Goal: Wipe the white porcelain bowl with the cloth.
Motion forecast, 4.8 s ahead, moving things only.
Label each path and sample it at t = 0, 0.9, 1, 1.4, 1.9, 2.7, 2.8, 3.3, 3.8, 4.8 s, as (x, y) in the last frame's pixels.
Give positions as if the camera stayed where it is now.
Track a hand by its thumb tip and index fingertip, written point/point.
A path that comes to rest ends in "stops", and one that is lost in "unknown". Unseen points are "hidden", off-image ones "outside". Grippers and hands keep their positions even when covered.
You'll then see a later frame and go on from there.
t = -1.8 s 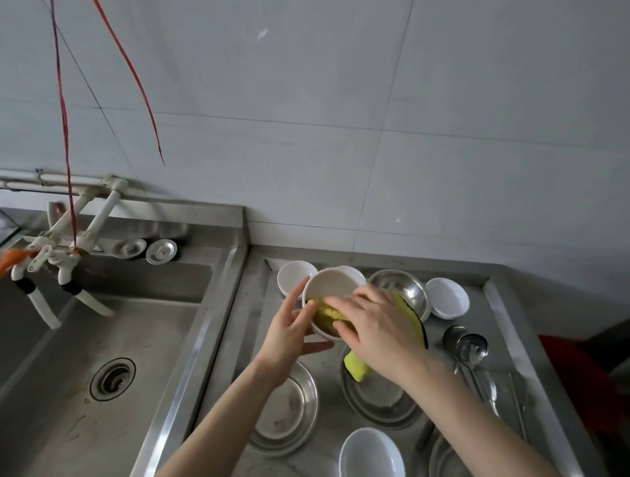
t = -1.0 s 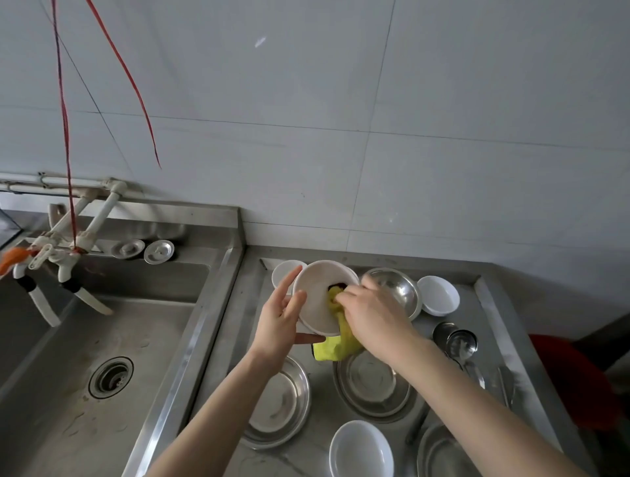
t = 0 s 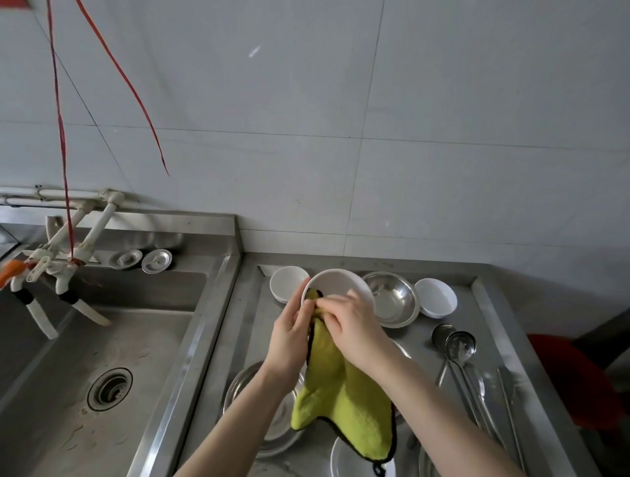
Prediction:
white porcelain bowl: (338, 299) (327, 302) (328, 305) (331, 302) (341, 334) (342, 309) (342, 309) (343, 312) (341, 312) (339, 314)
yellow cloth with black trim: (343, 384) (386, 331) (386, 316) (369, 349) (395, 348) (367, 366) (359, 371) (365, 367) (362, 355) (361, 361)
left hand: (309, 298)/(316, 277) (300, 290)/(307, 271) (301, 293)/(307, 273) (308, 290)/(312, 267) (322, 306)/(331, 285) (329, 325)/(319, 282) (317, 320)/(323, 282) (322, 324)/(324, 289) (325, 327)/(324, 290) (319, 327)/(324, 291)
right hand: (323, 305)/(312, 308) (405, 276)/(403, 261) (403, 275)/(399, 264) (351, 305)/(362, 272) (348, 305)/(345, 279) (369, 292)/(377, 296) (368, 294)/(378, 294) (373, 297)/(380, 298) (373, 298)/(378, 295) (367, 295)/(370, 289)

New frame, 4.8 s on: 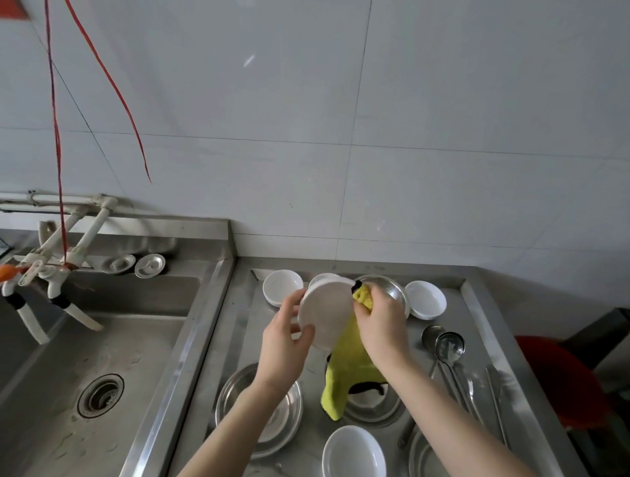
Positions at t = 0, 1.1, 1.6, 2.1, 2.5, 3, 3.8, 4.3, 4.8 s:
white porcelain bowl: (328, 314) (327, 336) (322, 320) (309, 312) (301, 322) (291, 313) (278, 305) (256, 319) (262, 327)
yellow cloth with black trim: (349, 359) (340, 374) (335, 369) (337, 377) (331, 348) (314, 358) (325, 377) (329, 340) (324, 329)
left hand: (308, 326)/(313, 291) (305, 323)/(329, 301) (319, 309)/(319, 296) (296, 308)/(293, 294) (297, 319)/(296, 306) (290, 317)/(288, 292) (279, 321)/(275, 274) (258, 337)/(276, 307) (263, 344)/(283, 323)
right hand: (355, 295)/(358, 289) (354, 320)/(350, 296) (348, 329)/(346, 297) (348, 330)/(344, 302) (319, 325)/(310, 296) (312, 321)/(303, 293) (328, 311)/(322, 307) (334, 294)/(331, 292) (332, 289)/(329, 291)

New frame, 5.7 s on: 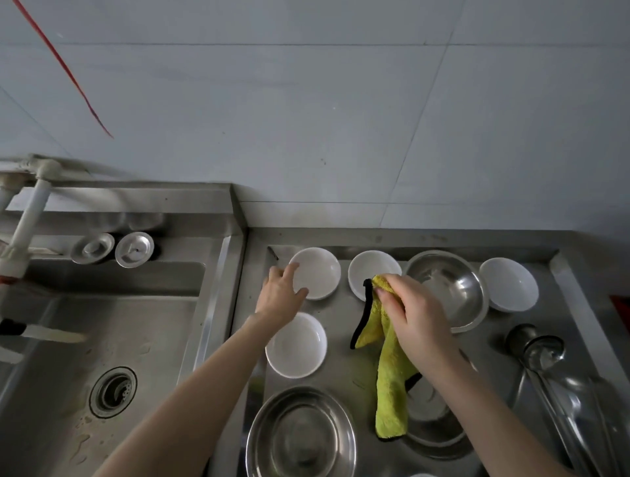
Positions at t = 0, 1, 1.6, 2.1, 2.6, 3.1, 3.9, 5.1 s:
white porcelain bowl: (314, 272) (357, 292) (411, 357) (430, 386) (467, 399) (444, 407) (457, 427) (430, 382)
yellow cloth with black trim: (388, 354) (418, 333) (419, 405) (468, 467) outside (454, 429) (478, 462) outside
left hand: (305, 289)/(296, 262) (336, 314)/(327, 272) (387, 388)/(360, 300) (398, 408)/(379, 323) (430, 431)/(414, 332) (400, 433)/(387, 334) (413, 454)/(399, 347) (377, 403)/(367, 319)
right hand: (378, 289)/(375, 284) (430, 254)/(421, 244) (414, 406)/(381, 392) (441, 373)/(421, 340) (440, 372)/(412, 318) (470, 402)/(446, 393) (492, 393)/(446, 343) outside

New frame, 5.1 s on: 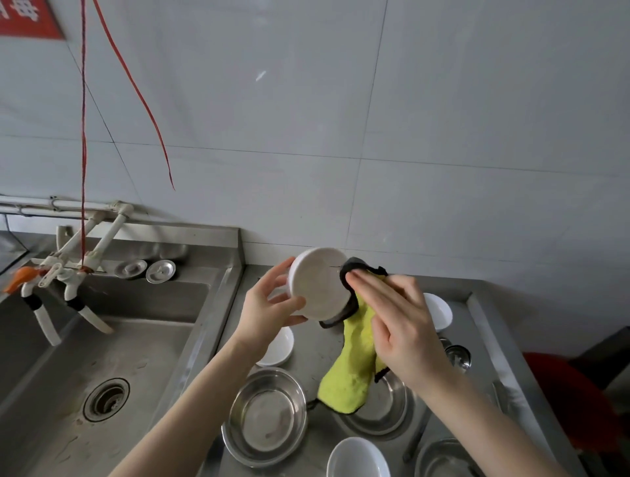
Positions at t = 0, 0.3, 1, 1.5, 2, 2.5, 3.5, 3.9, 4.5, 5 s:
white porcelain bowl: (321, 283) (325, 284) (334, 302) (333, 314) (335, 318) (333, 326) (341, 317) (344, 306) (336, 320) (333, 320)
yellow cloth with black trim: (354, 344) (344, 348) (341, 361) (340, 354) (353, 352) (352, 369) (358, 358) stops
left hand: (301, 304)/(299, 262) (303, 308)/(308, 260) (305, 312)/(324, 270) (306, 313)/(330, 279) (316, 312)/(334, 294) (320, 312)/(336, 294) (320, 308)/(340, 288) (320, 307)/(330, 281) (318, 311)/(339, 282) (318, 307)/(333, 283)
right hand: (383, 298)/(355, 270) (384, 292)/(362, 256) (364, 289)/(366, 269) (360, 303)/(354, 276) (365, 307)/(351, 282) (359, 308)/(346, 282) (369, 300)/(357, 275) (374, 290)/(373, 268) (367, 309)/(357, 283) (361, 309)/(353, 282)

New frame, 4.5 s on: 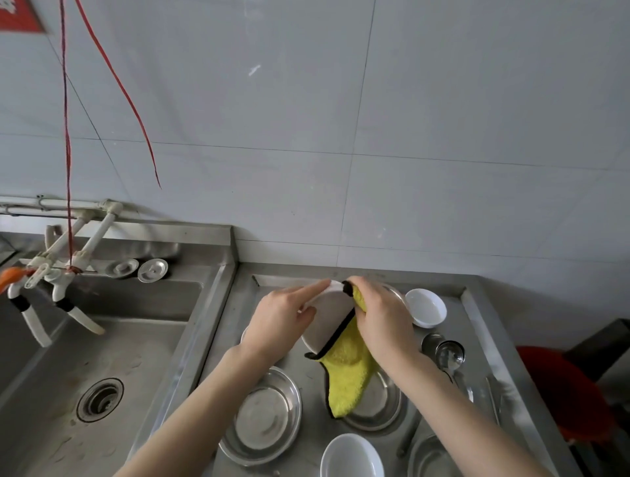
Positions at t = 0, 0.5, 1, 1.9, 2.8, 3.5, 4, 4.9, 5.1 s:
white porcelain bowl: (327, 319) (324, 318) (323, 311) (304, 307) (305, 308) (299, 276) (294, 293) (270, 280) (271, 283)
yellow cloth with black trim: (348, 356) (346, 356) (342, 349) (336, 360) (328, 366) (321, 390) (335, 366) (340, 338) (338, 324)
left hand: (308, 309)/(329, 280) (309, 306)/(324, 281) (311, 284)/(315, 290) (292, 305)/(296, 287) (299, 302)/(299, 272) (269, 275)/(270, 249) (271, 287)/(272, 261) (268, 299)/(283, 284) (270, 301)/(282, 286)
right hand: (358, 307)/(348, 280) (352, 307)/(344, 280) (360, 314)/(347, 282) (312, 317)/(312, 283) (312, 297)/(307, 268) (326, 330)/(338, 286) (317, 328)/(313, 290) (338, 288)/(336, 290) (336, 283)/(337, 291)

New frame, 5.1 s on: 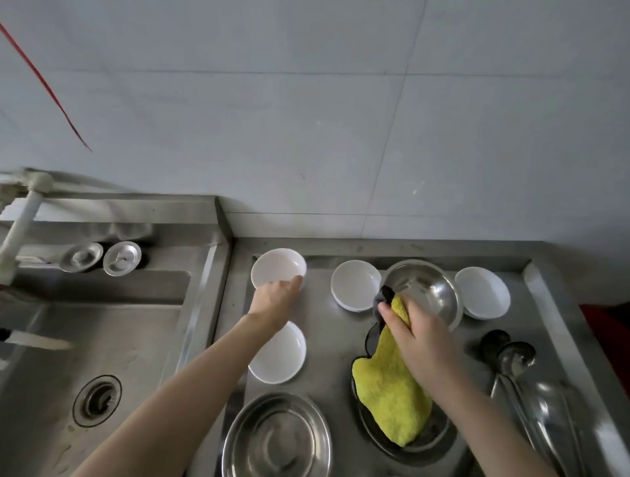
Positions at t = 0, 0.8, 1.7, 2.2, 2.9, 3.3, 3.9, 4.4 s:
white porcelain bowl: (279, 272) (276, 281) stops
white porcelain bowl: (355, 285) (355, 285) (347, 291) (371, 340) (384, 386) (384, 388) (387, 388) (406, 409)
yellow cloth with black trim: (391, 376) (382, 360) (400, 345) (414, 395) outside (375, 474) (371, 472) outside
left hand: (279, 300)/(294, 277) (306, 291)/(307, 276) (328, 305)/(323, 282) (356, 350)/(352, 317) (361, 400)/(365, 353) (362, 405)/(347, 346) (360, 400)/(347, 340) (377, 419)/(368, 354)
right hand: (382, 305)/(384, 316) (376, 303)/(377, 316) (407, 307)/(409, 305) (384, 319)/(383, 304) (348, 461)/(369, 343) outside/(356, 436) (375, 470)/(387, 405) outside/(409, 429)

